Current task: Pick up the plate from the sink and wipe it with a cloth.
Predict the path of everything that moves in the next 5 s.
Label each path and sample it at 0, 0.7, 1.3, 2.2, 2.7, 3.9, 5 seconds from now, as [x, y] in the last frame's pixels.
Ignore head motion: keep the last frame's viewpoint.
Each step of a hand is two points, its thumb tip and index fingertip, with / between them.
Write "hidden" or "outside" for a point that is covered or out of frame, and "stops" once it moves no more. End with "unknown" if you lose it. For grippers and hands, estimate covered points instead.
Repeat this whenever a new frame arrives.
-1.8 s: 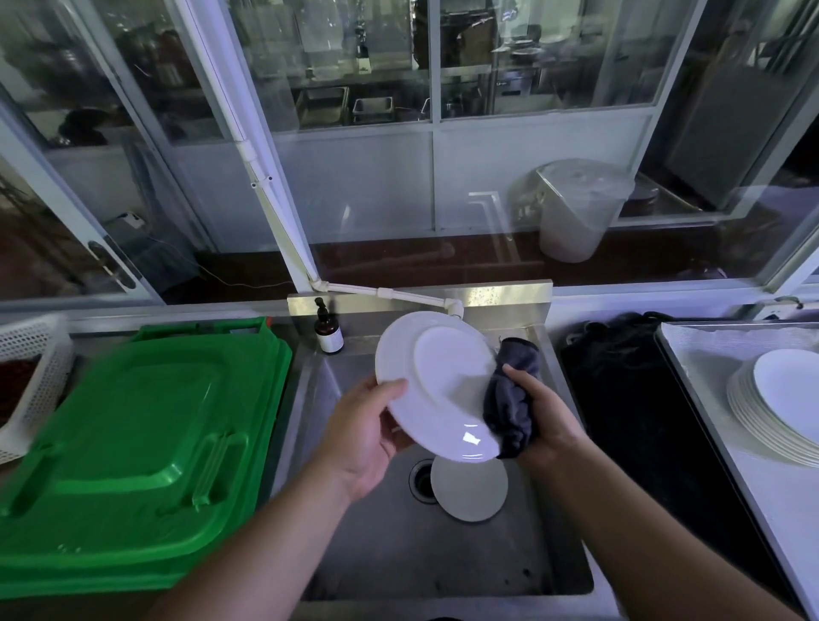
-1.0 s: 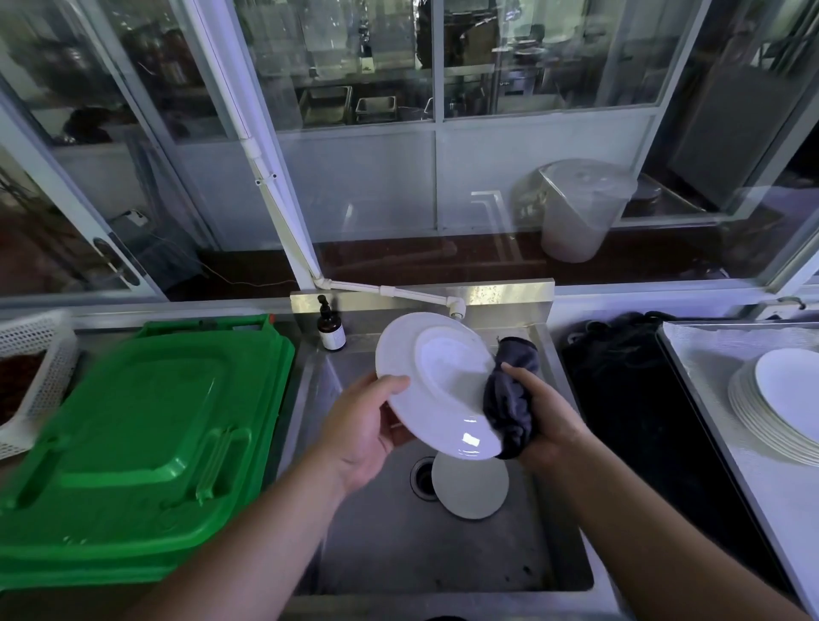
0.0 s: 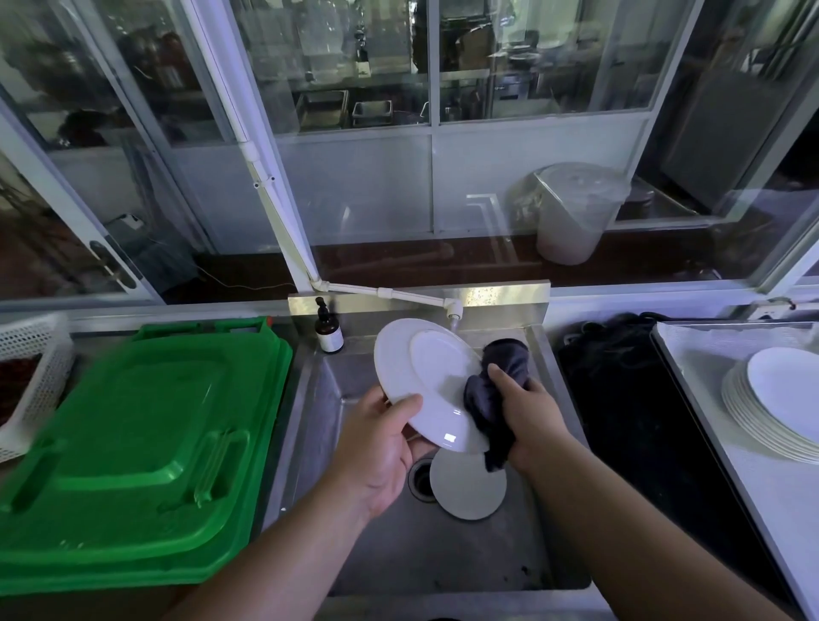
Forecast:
white round plate: [436, 385] [463, 412] [452, 389] [476, 392] [477, 408] [560, 516] outside
dark grey cloth: [494, 399] [463, 378] [479, 392] [554, 405] [559, 420] [681, 615] hidden
left hand: [421, 399]/[425, 377] [447, 416]/[460, 397] [464, 423]/[467, 427] [423, 454]/[479, 416] [411, 424]/[411, 408] [478, 470]/[495, 460] outside
right hand: [490, 363]/[493, 372] [450, 361]/[444, 351] [478, 357]/[460, 385] [529, 382]/[518, 388] [538, 406]/[519, 405] [661, 554]/[648, 561] unknown

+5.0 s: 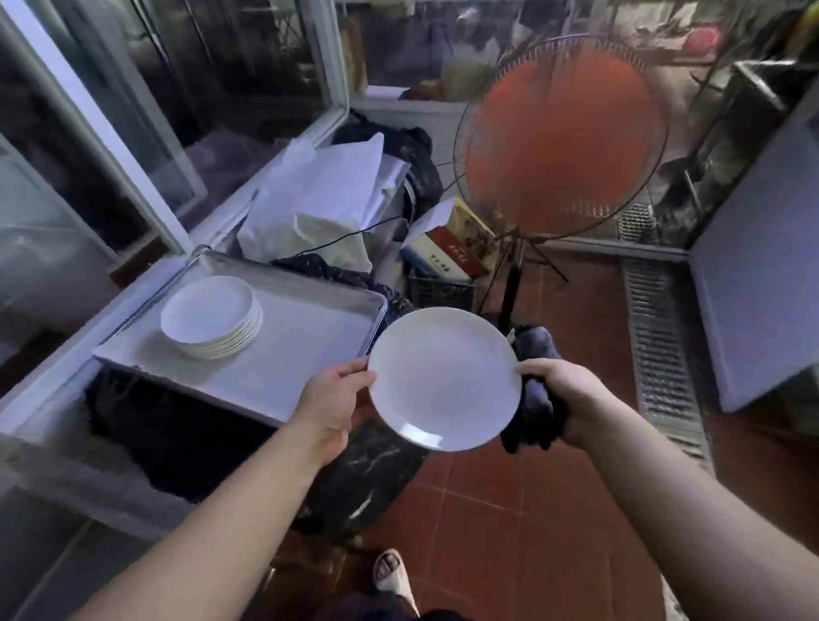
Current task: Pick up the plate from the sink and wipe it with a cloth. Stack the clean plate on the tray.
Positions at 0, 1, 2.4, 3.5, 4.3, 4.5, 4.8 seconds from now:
white round plate: [444, 379] [369, 265] [212, 304] stops
dark grey cloth: [534, 394] [426, 253] [246, 269] [255, 252] [279, 260] [297, 271] [301, 314]
left hand: [374, 379]/[382, 367] [320, 264]/[323, 256] [180, 333]/[185, 326] [173, 340]/[180, 331] [217, 337]/[222, 337] [255, 350]/[262, 348] [284, 373]/[285, 382]
right hand: [515, 370]/[512, 373] [404, 244]/[410, 245] [234, 270]/[239, 265] [242, 255]/[253, 252] [277, 265]/[284, 261] [299, 274]/[301, 271] [309, 308]/[308, 310]

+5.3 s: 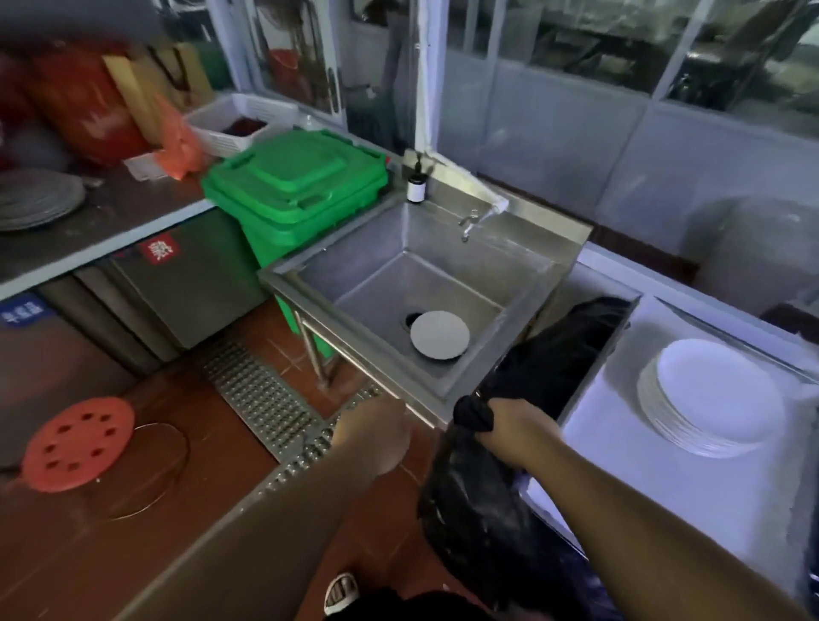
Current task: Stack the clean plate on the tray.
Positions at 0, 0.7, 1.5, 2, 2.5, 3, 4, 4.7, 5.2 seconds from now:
white round plate: [439, 334] [439, 334] [439, 334] [439, 334] [439, 334] [439, 334] [422, 307] [393, 261] [412, 218]
dark grey cloth: [473, 415] [347, 345] [414, 290] [421, 304] [432, 324] [444, 353] [446, 340] [419, 272] [433, 221]
left hand: [400, 420]/[402, 411] [292, 352]/[295, 326] [368, 278]/[363, 278] [379, 282]/[381, 283] [386, 304]/[384, 305] [408, 329]/[404, 334] [409, 304]/[404, 308] [375, 256]/[384, 258] [390, 217]/[401, 213]
right hand: [481, 431]/[490, 434] [360, 353]/[362, 346] [422, 294]/[426, 299] [422, 311]/[420, 314] [431, 329]/[429, 332] [440, 350]/[441, 359] [442, 335]/[449, 346] [413, 265]/[423, 274] [423, 217]/[437, 218]

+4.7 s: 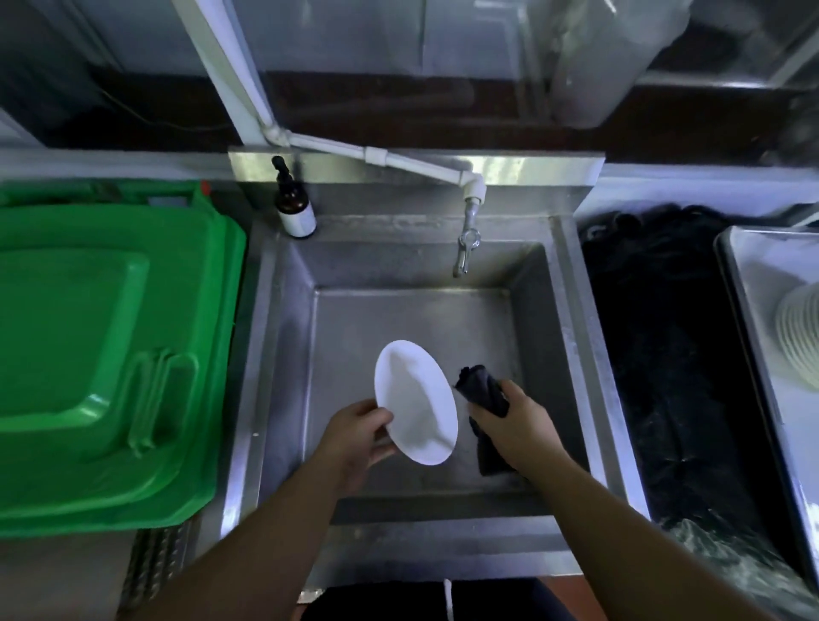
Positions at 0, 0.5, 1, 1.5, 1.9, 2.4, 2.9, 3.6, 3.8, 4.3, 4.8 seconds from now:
white round plate: [416, 402] [465, 366] [496, 335] [493, 320] [469, 290] [500, 332] [492, 329] [487, 296] [489, 319] [488, 301] [470, 327]
dark grey cloth: [484, 402] [488, 337] [501, 367] [494, 266] [473, 329] [492, 285] [537, 296] [547, 332] [556, 334] [554, 310] [547, 324]
left hand: [387, 419]/[397, 406] [437, 403]/[455, 386] [481, 387]/[493, 361] [472, 361]/[492, 340] [450, 352]/[469, 320] [468, 379]/[489, 355] [445, 387]/[470, 359] [483, 397]/[491, 346] [468, 346]/[463, 333] [459, 343]/[482, 320] [449, 322]/[441, 304]
right hand: [470, 400]/[485, 395] [475, 347]/[480, 318] [504, 361]/[497, 327] [494, 253]/[489, 227] [485, 320]/[472, 293] [488, 279]/[479, 228] [531, 259]/[535, 255] [542, 293]/[530, 295] [541, 300]/[529, 309] [538, 269]/[526, 279] [531, 290]/[525, 291]

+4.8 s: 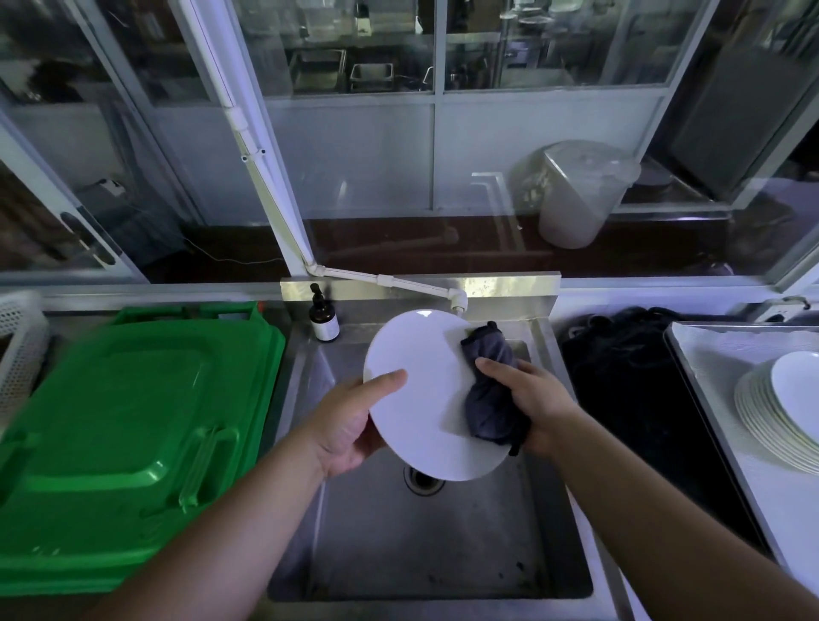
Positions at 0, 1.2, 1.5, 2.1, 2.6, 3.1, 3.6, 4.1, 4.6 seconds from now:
white round plate: [440, 394] [446, 361] [448, 386] [448, 376] [445, 391] [445, 396] [443, 371] [459, 390] [450, 423]
dark grey cloth: [493, 389] [483, 396] [493, 408] [484, 414] [495, 387] [498, 403] [480, 405] [504, 417] [499, 445]
left hand: [408, 377]/[413, 373] [432, 387]/[440, 373] [411, 368]/[423, 372] [449, 398]/[448, 376] [405, 368]/[407, 364] [410, 372]/[416, 374] [436, 382]/[436, 371] [445, 432]/[417, 353] [423, 453]/[445, 453]
right hand: [476, 364]/[477, 367] [472, 359]/[469, 382] [474, 376]/[472, 395] [470, 376]/[463, 397] [475, 360]/[478, 369] [479, 375]/[481, 385] [466, 370]/[460, 389] [490, 383]/[492, 405] [480, 418]/[487, 431]

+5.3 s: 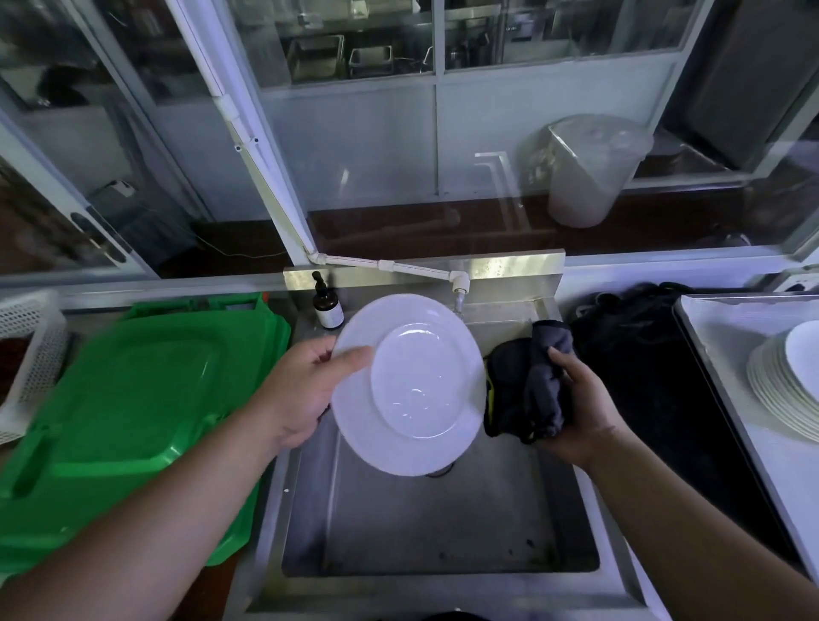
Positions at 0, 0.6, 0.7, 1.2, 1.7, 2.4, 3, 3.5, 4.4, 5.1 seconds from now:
white round plate: [408, 384] [437, 398] [436, 394] [444, 353] [443, 386] [453, 389] [446, 354] [451, 361] [457, 345] [456, 364]
dark grey cloth: [529, 384] [517, 375] [515, 373] [512, 389] [519, 367] [527, 381] [507, 388] [522, 369] [514, 380] [528, 376]
left hand: [373, 356]/[378, 354] [396, 366]/[402, 364] [400, 363]/[404, 362] [429, 363]/[426, 356] [398, 355]/[410, 346] [406, 351]/[419, 355] [436, 377]/[438, 366] [412, 345]/[421, 340] [435, 365]/[447, 356] [409, 355]/[423, 350]
right hand: [537, 351]/[532, 382] [504, 344]/[478, 358] [501, 341]/[477, 353] [510, 350]/[489, 372] [502, 334]/[478, 349] [507, 351]/[481, 370] [510, 354]/[508, 386] [513, 334]/[509, 358] [508, 341]/[503, 365] [517, 343]/[528, 374]

